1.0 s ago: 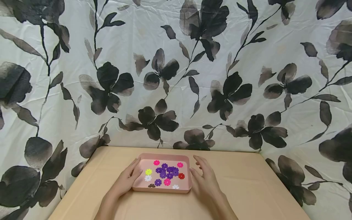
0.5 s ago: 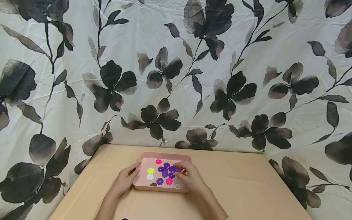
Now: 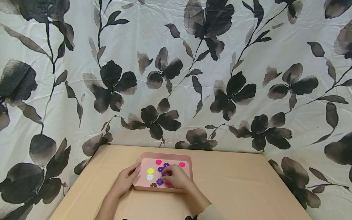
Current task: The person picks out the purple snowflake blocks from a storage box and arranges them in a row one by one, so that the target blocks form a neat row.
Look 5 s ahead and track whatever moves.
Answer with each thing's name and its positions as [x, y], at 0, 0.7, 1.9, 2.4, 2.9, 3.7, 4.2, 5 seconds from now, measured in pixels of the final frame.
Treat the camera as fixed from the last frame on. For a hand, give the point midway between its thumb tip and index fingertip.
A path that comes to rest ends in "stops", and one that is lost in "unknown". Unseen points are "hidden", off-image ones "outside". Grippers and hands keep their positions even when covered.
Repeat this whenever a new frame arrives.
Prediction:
purple snowflake block: [159, 182] [160, 181] [161, 180] [162, 179] [164, 175] [201, 163] [208, 163] [204, 167]
right hand: [159, 178] [160, 183] [160, 181] [161, 181] [163, 175] [201, 162] [207, 164] [202, 168]

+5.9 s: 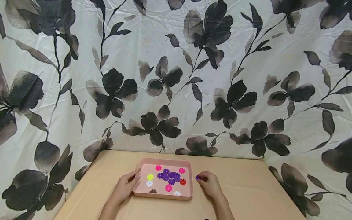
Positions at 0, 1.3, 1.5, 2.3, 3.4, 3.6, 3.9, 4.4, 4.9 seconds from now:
purple snowflake block: [177, 179] [177, 179] [176, 180] [175, 181] [186, 173] [191, 172] [197, 171] [205, 174] [205, 181]
right hand: [197, 180] [174, 179] [173, 181] [173, 184] [183, 175] [189, 173] [195, 172] [204, 175] [204, 181]

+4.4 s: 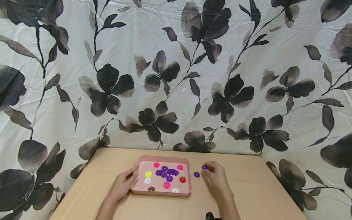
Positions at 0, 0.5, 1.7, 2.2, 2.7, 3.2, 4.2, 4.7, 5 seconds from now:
purple snowflake block: [169, 178] [169, 178] [169, 178] [169, 178] [169, 178] [168, 179] [171, 177] [173, 176] [177, 171]
right hand: [203, 169] [203, 174] [191, 168] [173, 173] [166, 178] [166, 181] [170, 179] [171, 176] [176, 173]

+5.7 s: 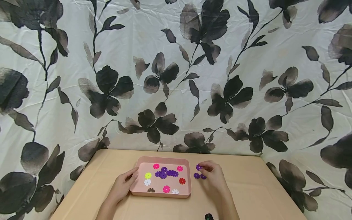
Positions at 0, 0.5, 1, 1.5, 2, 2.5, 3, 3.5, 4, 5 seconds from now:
purple snowflake block: [199, 167] [208, 171] [211, 175] stops
right hand: [199, 169] [208, 173] [210, 177] [212, 176] [201, 166] [182, 167] [171, 171] [168, 173] [168, 175] [168, 181]

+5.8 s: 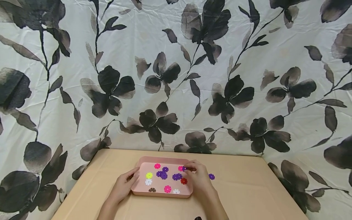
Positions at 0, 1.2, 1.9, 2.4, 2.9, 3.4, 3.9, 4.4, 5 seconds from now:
purple snowflake block: [185, 169] [214, 172] [218, 176] stops
right hand: [183, 170] [214, 174] [218, 177] [219, 177] [212, 167] [195, 165] [175, 172] [173, 176] [172, 180]

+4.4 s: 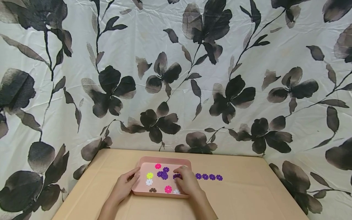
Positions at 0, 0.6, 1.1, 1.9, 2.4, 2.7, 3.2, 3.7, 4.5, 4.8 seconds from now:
purple snowflake block: [176, 177] [176, 179] [177, 179] [196, 167] [212, 165] [218, 167] [223, 172] [226, 175] [225, 177] hidden
right hand: [173, 177] [173, 181] [173, 182] [194, 168] [211, 166] [217, 168] [223, 173] [226, 177] [227, 177] [222, 171]

